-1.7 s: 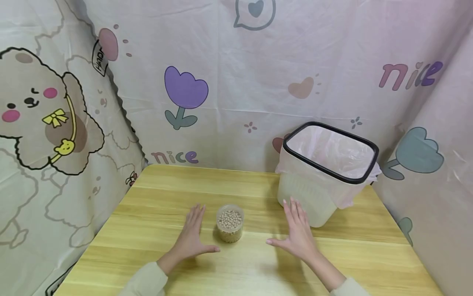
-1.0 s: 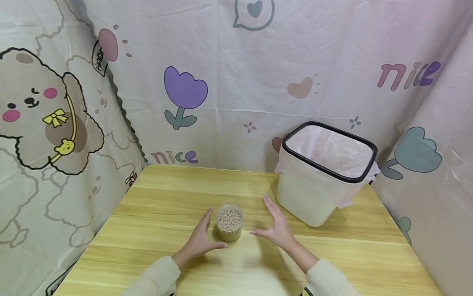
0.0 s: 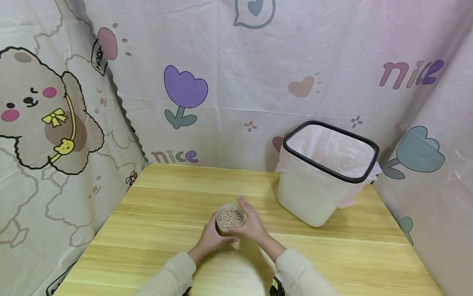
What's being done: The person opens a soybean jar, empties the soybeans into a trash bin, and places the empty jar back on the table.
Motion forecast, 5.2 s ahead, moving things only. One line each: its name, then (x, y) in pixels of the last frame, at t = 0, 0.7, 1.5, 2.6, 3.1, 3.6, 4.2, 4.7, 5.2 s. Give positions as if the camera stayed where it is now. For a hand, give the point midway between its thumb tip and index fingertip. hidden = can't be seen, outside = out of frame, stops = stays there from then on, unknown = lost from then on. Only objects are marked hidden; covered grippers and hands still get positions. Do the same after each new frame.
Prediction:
clear plastic jar: (229, 224) (231, 223) (235, 226) (239, 224) stops
clear round plastic lid: (230, 217) (232, 217) (237, 221) (242, 219) (244, 221) stops
left hand: (225, 225) (226, 226) (233, 229) (239, 225) (240, 227) (241, 229) stops
right hand: (226, 216) (224, 218) (228, 222) (234, 220) (236, 223) (241, 223) (242, 224) (244, 225) (248, 223)

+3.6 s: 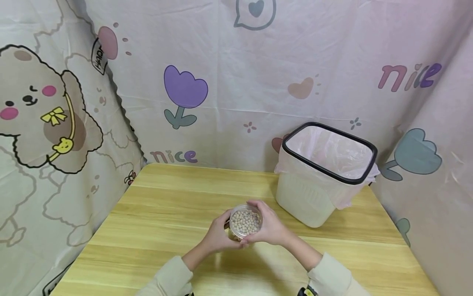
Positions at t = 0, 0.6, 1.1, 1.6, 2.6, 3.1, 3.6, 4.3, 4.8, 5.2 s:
clear plastic jar: (242, 225) (241, 227) (240, 227) (241, 227) (242, 224) (241, 224) (243, 225) (243, 228) (244, 235) (242, 236)
left hand: (240, 229) (238, 231) (237, 231) (238, 232) (239, 228) (238, 229) (240, 227) (242, 231) (242, 239) (241, 240)

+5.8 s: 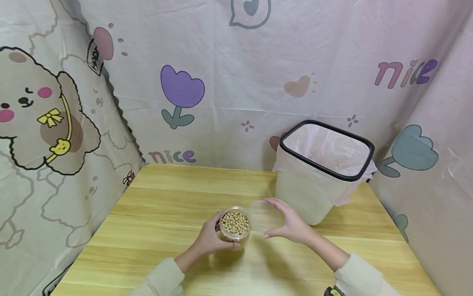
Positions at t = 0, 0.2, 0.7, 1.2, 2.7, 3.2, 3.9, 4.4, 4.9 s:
clear plastic jar: (234, 225) (232, 224) (229, 220) (226, 217) (223, 206) (223, 195) (228, 170) (239, 155) (254, 145)
clear round plastic lid: (265, 216) (271, 220) (277, 230) (279, 239) (280, 245) stops
left hand: (230, 230) (228, 228) (225, 224) (223, 221) (218, 210) (217, 198) (221, 173) (233, 158) (248, 148)
right hand: (260, 220) (265, 222) (272, 234) (275, 242) (279, 228) (291, 199) (329, 155) (344, 155) (344, 158)

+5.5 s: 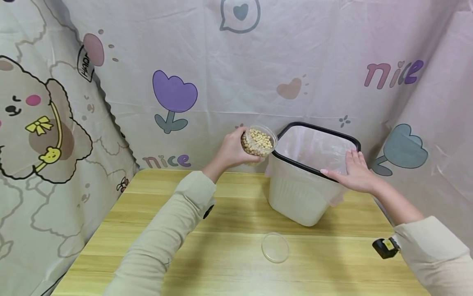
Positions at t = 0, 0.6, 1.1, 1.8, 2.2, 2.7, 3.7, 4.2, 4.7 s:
clear plastic jar: (258, 141) (266, 136) (272, 134) (277, 135) (279, 135) (280, 136) (284, 136) (287, 134) (288, 137)
left hand: (252, 144) (260, 137) (266, 136) (270, 134) (271, 134) (272, 133) (277, 126) (283, 119) (289, 120)

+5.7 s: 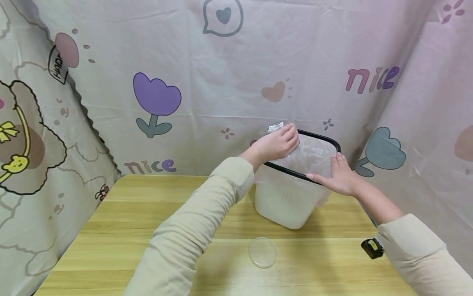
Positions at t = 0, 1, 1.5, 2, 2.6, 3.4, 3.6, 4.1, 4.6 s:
clear plastic jar: (279, 141) (284, 127) (284, 140) (285, 134) (282, 136) (281, 141) (279, 130) (280, 140) (265, 126)
left hand: (292, 138) (289, 112) (292, 140) (294, 133) (277, 127) (283, 130) (280, 117) (281, 127) (258, 125)

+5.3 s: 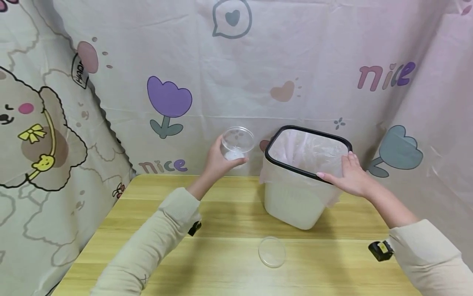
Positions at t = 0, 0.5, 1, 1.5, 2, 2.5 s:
clear plastic jar: (237, 144) (226, 171) (225, 195) (228, 218) (231, 235) hidden
left hand: (232, 146) (221, 173) (220, 198) (223, 222) (227, 240) unknown

